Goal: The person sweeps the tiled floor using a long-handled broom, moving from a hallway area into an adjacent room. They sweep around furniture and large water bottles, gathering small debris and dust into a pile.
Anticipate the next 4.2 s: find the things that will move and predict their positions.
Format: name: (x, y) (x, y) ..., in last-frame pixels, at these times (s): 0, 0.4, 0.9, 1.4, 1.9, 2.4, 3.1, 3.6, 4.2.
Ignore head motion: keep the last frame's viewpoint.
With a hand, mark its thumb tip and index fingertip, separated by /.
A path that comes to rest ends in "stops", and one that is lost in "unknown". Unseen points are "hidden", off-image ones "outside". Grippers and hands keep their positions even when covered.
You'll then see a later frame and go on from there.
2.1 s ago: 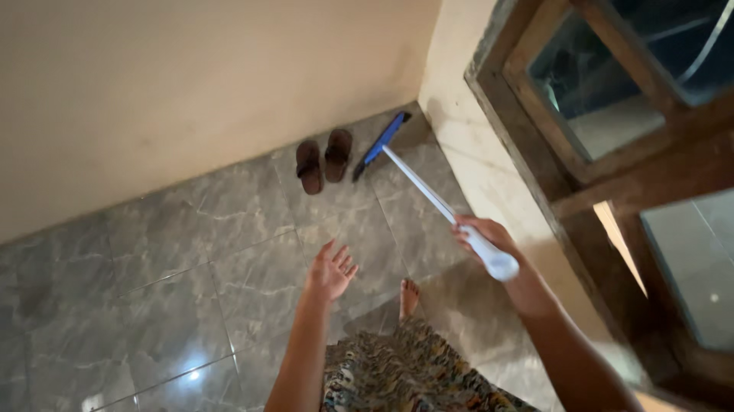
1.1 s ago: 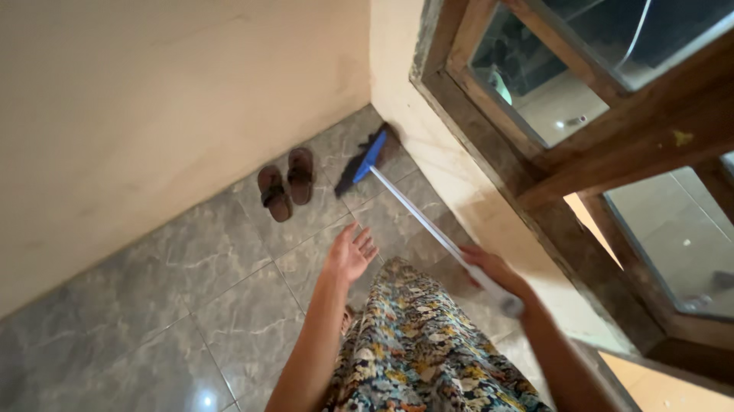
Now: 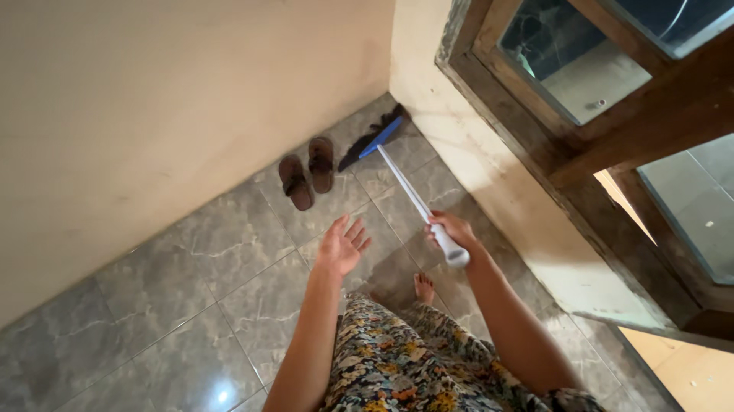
blue broom with long pale handle: (409, 190) (462, 230) (494, 275) (402, 218) (544, 304) (590, 374) outside outside outside
left hand: (345, 219)/(350, 215) (364, 209)/(366, 208) (370, 223)/(372, 220) (365, 255)/(368, 246) (423, 308)/(422, 295) (394, 344)/(394, 331) outside outside outside
right hand: (426, 217)/(424, 213) (504, 264)/(499, 252) (542, 314)/(537, 308) (434, 240)/(428, 235) (631, 344)/(618, 340) (658, 406)/(649, 396) outside outside outside

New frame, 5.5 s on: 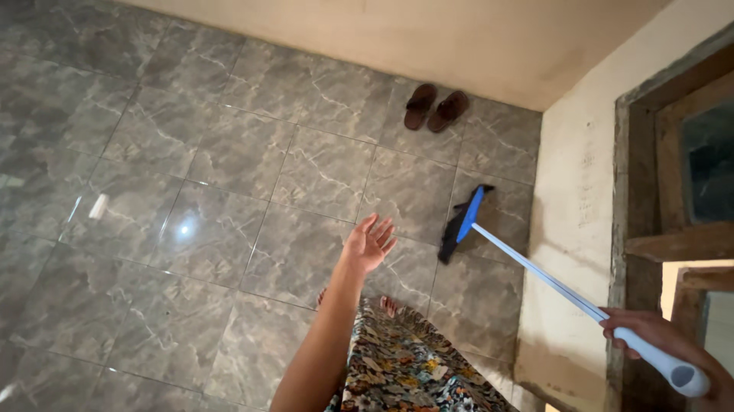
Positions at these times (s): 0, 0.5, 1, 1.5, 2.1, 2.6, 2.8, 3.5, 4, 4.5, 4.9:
blue broom with long pale handle: (550, 280) (375, 240) (147, 373) (220, 310) (202, 355) outside (189, 380) (249, 266) (283, 249) (361, 238) (473, 279)
left hand: (373, 218)/(378, 215) (286, 251)/(294, 243) outside/(136, 392) (120, 397)/(133, 375) outside outside outside (182, 288)/(194, 274) (194, 293)/(205, 284) (289, 269)/(295, 260) (355, 270)/(357, 263)
right hand: (604, 325)/(598, 314) (440, 254)/(423, 243) (201, 346)/(204, 351) (283, 287)/(283, 298) (253, 332)/(259, 335) outside (229, 332)/(235, 338) (307, 274)/(304, 275) (318, 269)/(319, 275) (399, 253)/(394, 257) (511, 316)/(507, 320)

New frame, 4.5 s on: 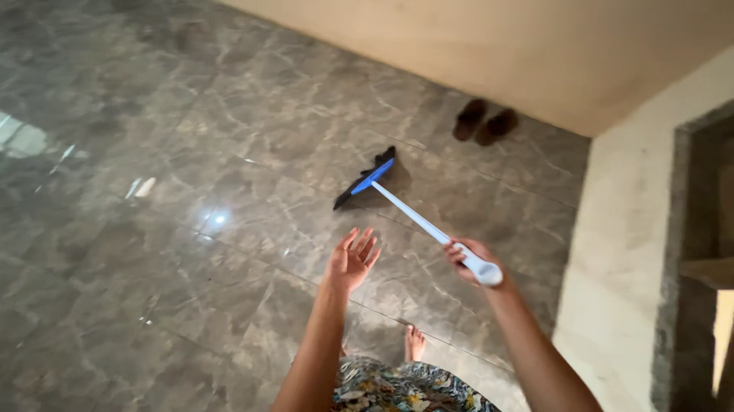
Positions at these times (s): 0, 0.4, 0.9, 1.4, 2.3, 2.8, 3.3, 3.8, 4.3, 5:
blue broom with long pale handle: (419, 220) (524, 272) (449, 233) (513, 264) outside outside outside outside outside outside
left hand: (354, 233)/(357, 229) (414, 244)/(414, 240) (419, 231)/(419, 227) (448, 237)/(449, 234) (572, 365)/(569, 359) outside outside outside outside outside
right hand: (454, 238)/(448, 241) (561, 311)/(556, 315) (482, 277)/(470, 271) (533, 303)/(528, 304) outside outside outside outside outside outside

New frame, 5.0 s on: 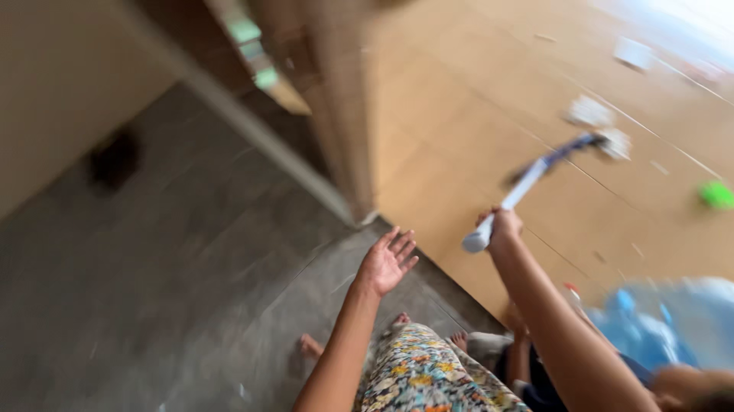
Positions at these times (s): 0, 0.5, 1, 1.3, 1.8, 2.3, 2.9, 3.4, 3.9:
blue broom with long pale handle: (523, 187) (403, 256) outside outside outside outside outside outside outside
left hand: (393, 232)/(400, 228) (301, 344)/(304, 329) outside outside outside outside outside outside outside
right hand: (500, 208)/(496, 210) (368, 250)/(365, 247) outside outside outside outside outside outside outside

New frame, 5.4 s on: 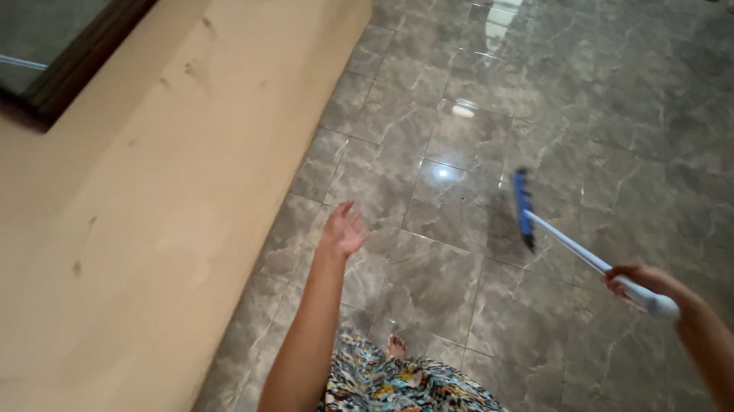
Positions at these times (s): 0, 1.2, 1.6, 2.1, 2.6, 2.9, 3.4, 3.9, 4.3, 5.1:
blue broom with long pale handle: (579, 251) (535, 101) (581, 105) (477, 6) outside outside outside outside outside outside
left hand: (347, 202)/(352, 201) (383, 52)/(386, 64) (413, 12)/(410, 28) outside/(437, 3) outside outside outside outside outside (343, 34)/(342, 51)
right hand: (602, 269)/(596, 278) (570, 114)/(547, 116) (561, 92)/(554, 95) (491, 9)/(484, 13) outside outside outside outside outside (451, 8)/(454, 9)

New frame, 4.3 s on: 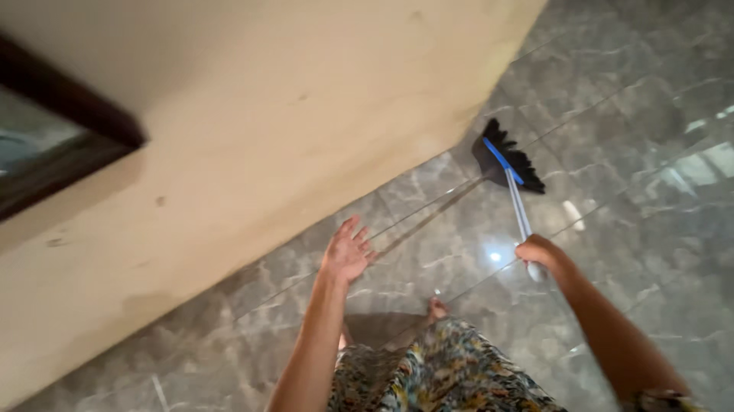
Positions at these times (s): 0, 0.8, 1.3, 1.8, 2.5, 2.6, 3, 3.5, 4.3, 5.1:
blue broom with long pale handle: (520, 212) (417, 272) (385, 330) outside outside outside (386, 365) outside (361, 341) outside
left hand: (350, 223)/(357, 217) (226, 296)/(247, 286) (276, 290)/(295, 279) (352, 282)/(366, 276) (322, 270)/(338, 264) (319, 270)/(334, 265) (315, 265)/(330, 259) (339, 277)/(354, 269) (303, 248)/(322, 242) (613, 271)/(610, 266)
right hand: (512, 254)/(521, 263) (427, 323)/(434, 323) (407, 397)/(414, 366) outside outside (395, 390)/(389, 389) (401, 369)/(401, 371) outside (380, 314)/(376, 320) outside

